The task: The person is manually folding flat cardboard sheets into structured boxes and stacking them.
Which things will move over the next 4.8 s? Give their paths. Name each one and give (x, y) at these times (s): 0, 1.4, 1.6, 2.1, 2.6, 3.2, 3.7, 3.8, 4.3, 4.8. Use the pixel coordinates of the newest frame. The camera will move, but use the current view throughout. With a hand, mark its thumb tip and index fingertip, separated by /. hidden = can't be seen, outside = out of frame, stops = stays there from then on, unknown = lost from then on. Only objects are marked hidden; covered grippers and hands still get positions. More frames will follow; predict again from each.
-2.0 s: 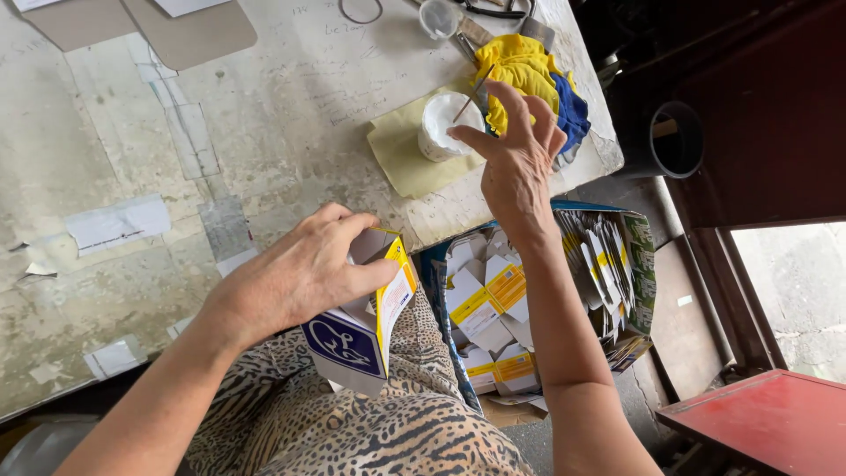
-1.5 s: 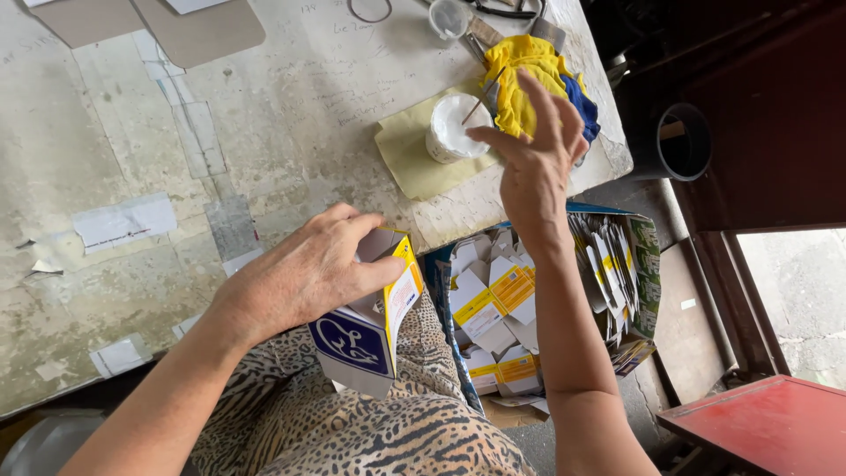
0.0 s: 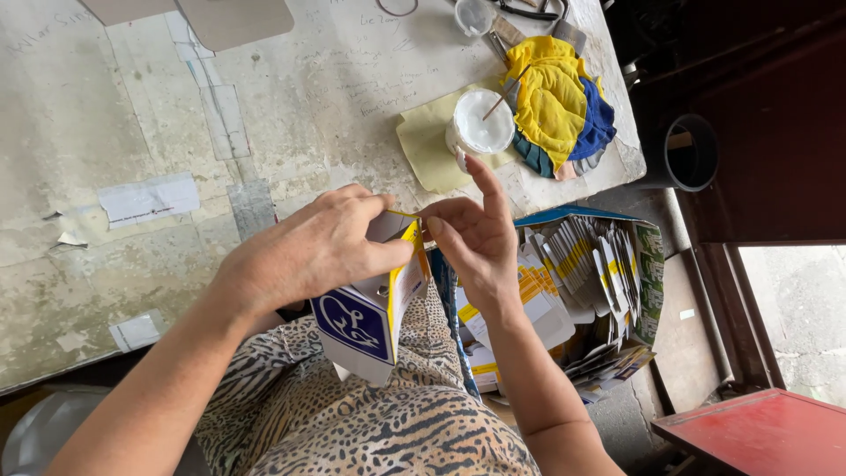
yellow and blue printed carton: (370, 301) (307, 318) (295, 314) (278, 291) (284, 287) (280, 287) (173, 213) (158, 226) (161, 254) (206, 236)
left hand: (376, 263)/(401, 253) (301, 313)/(287, 253) (265, 308)/(244, 290) (220, 271)/(207, 236) (272, 292)/(270, 246) outside outside outside (213, 273)/(133, 215) outside
right hand: (436, 223)/(471, 156) (357, 233)/(382, 187) (338, 231)/(346, 181) (324, 260)/(313, 175) (317, 249)/(310, 158) (315, 243)/(312, 146) (221, 154)/(215, 36) (194, 164)/(176, 39) (193, 177)/(156, 63) (236, 170)/(223, 58)

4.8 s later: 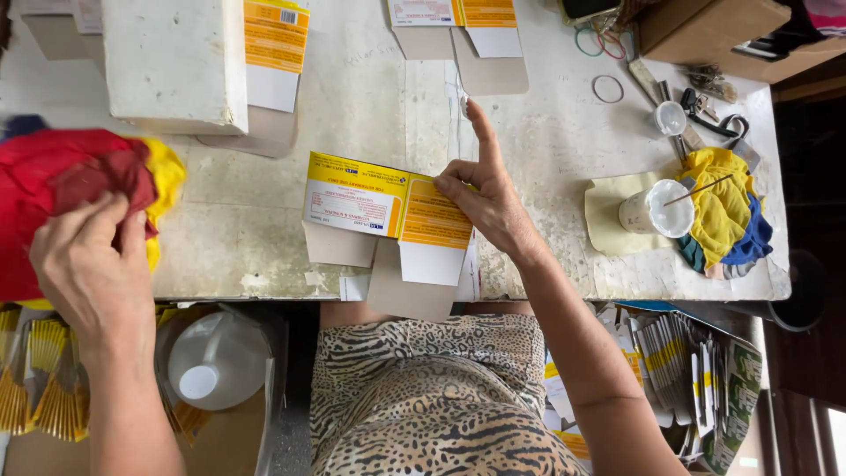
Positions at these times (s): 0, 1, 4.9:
yellow and blue printed carton: (394, 222) (208, 21) hidden
white rectangular block: (174, 63) outside hidden
left hand: (130, 234)/(109, 214) (167, 43)/outside (474, 284)/(502, 281)
right hand: (440, 181)/(475, 101) outside outside

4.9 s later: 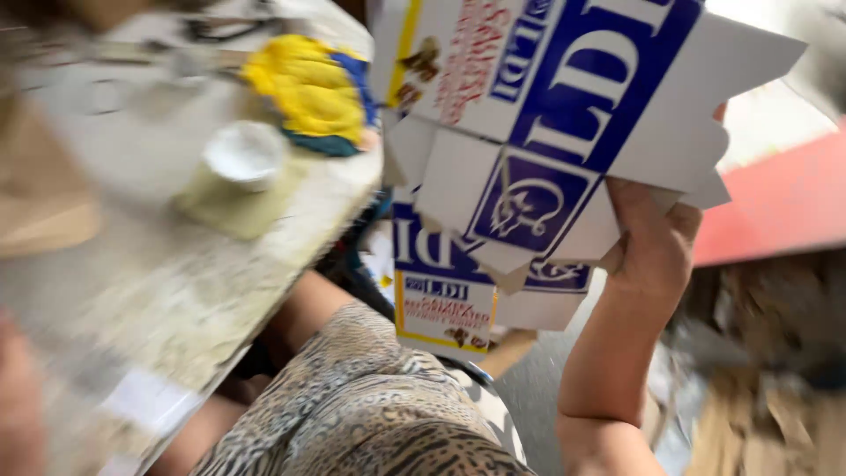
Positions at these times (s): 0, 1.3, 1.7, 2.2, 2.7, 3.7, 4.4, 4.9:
stack of flat printed cartons: (555, 132) outside outside outside outside outside outside outside
left hand: (77, 403)/(78, 385) outside outside outside (46, 436)/outside outside outside outside
right hand: (623, 171)/(646, 127) outside (19, 319)/outside outside outside (79, 319)/(64, 221) (84, 328)/(70, 215) (52, 332)/(63, 201)

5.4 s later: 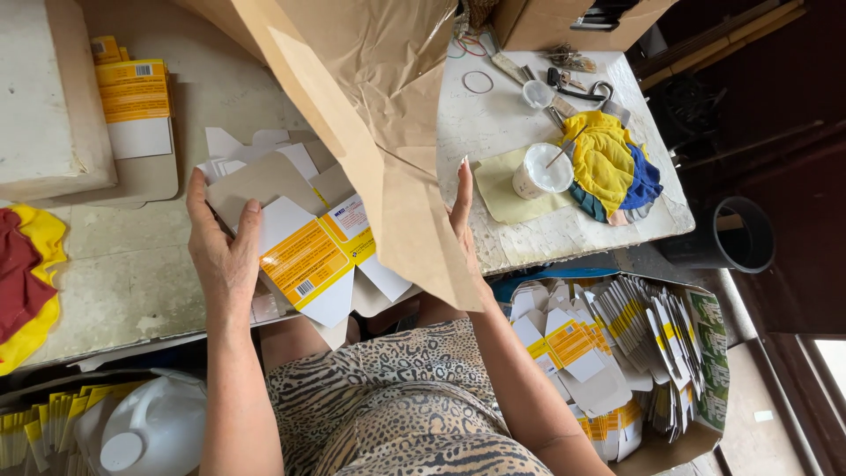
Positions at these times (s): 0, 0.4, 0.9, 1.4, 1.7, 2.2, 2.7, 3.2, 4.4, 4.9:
stack of flat printed cartons: (315, 235) (314, 234) (296, 240) (307, 237) (306, 237) (306, 237) (306, 236) (307, 235) (287, 243) (291, 240)
right hand: (409, 225)/(456, 172) (405, 225)/(440, 170) (419, 218)/(467, 165) (413, 220)/(466, 165) (415, 216)/(469, 163) (413, 219)/(467, 163) (413, 217)/(467, 163) (412, 216)/(468, 162) (426, 211)/(469, 164) (417, 219)/(467, 167)

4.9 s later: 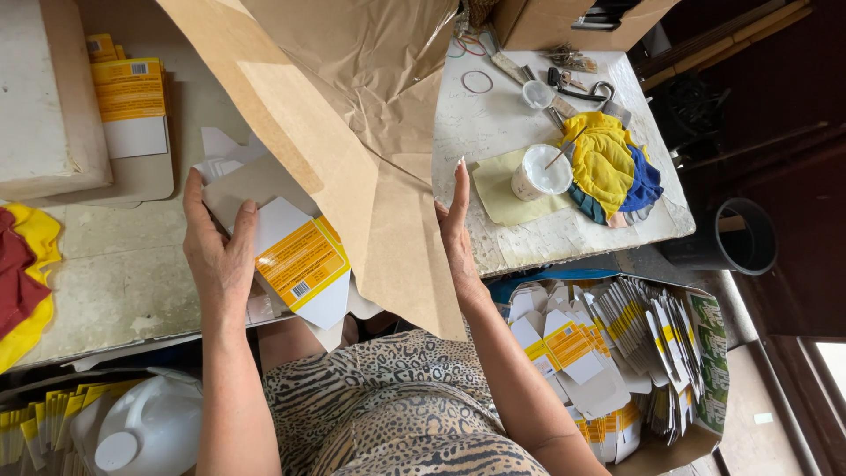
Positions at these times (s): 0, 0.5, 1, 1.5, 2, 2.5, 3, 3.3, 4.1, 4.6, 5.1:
stack of flat printed cartons: (288, 242) (282, 248) (320, 225) (334, 230) (338, 233) (298, 186) (266, 178) stops
yellow and blue printed carton: hidden hidden hidden hidden hidden hidden (349, 174) (342, 230) (374, 253) (357, 242) (362, 271)
large brown paper sheet: (341, 122) (341, 122) (360, 36) (340, 43) (351, 65) stops
left hand: (251, 203)/(196, 172) (248, 205)/(192, 174) (245, 203)/(186, 167) (254, 204)/(199, 166) (266, 225)/(191, 182) (324, 274)/(334, 253) (291, 245)/(284, 209) (283, 219)/(271, 176) (332, 254)/(299, 199) (318, 244)/(292, 191) (347, 276)/(320, 237)
right hand: (416, 221)/(466, 169) (413, 212)/(486, 175) outside (435, 0)/outside (429, 176)/(479, 92) (408, 214)/(471, 152) (414, 176)/(486, 116) (404, 193)/(473, 128) (410, 241)/(453, 165) (536, 190)/(527, 159) (565, 180)/(543, 170)

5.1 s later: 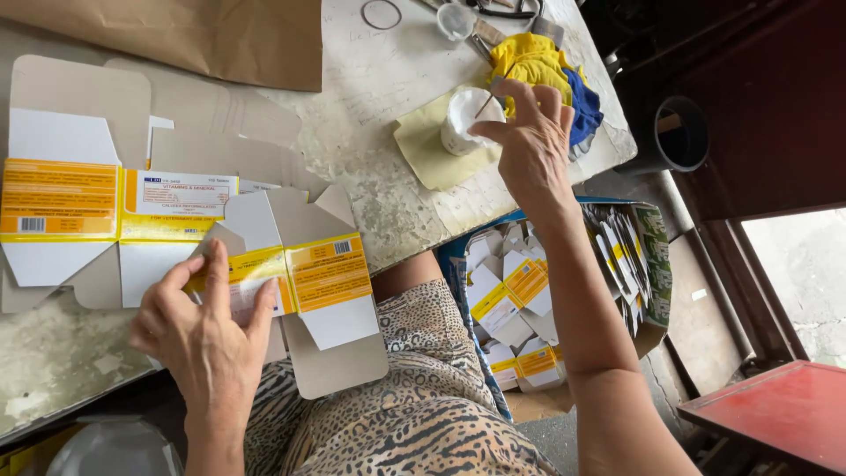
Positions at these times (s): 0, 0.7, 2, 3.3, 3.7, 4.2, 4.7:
yellow and blue printed carton: (284, 280) (287, 286) (273, 296) (312, 322) (151, 302) outside outside
left hand: (266, 290)/(219, 253) (279, 290)/(213, 256) (260, 300)/(196, 290) (253, 307)/(238, 302) (2, 308)/outside outside outside
right hand: (497, 138)/(472, 129) (360, 204)/(341, 188) (301, 256)/(271, 222) (339, 250)/(328, 203) (195, 215)/(160, 112) outside outside

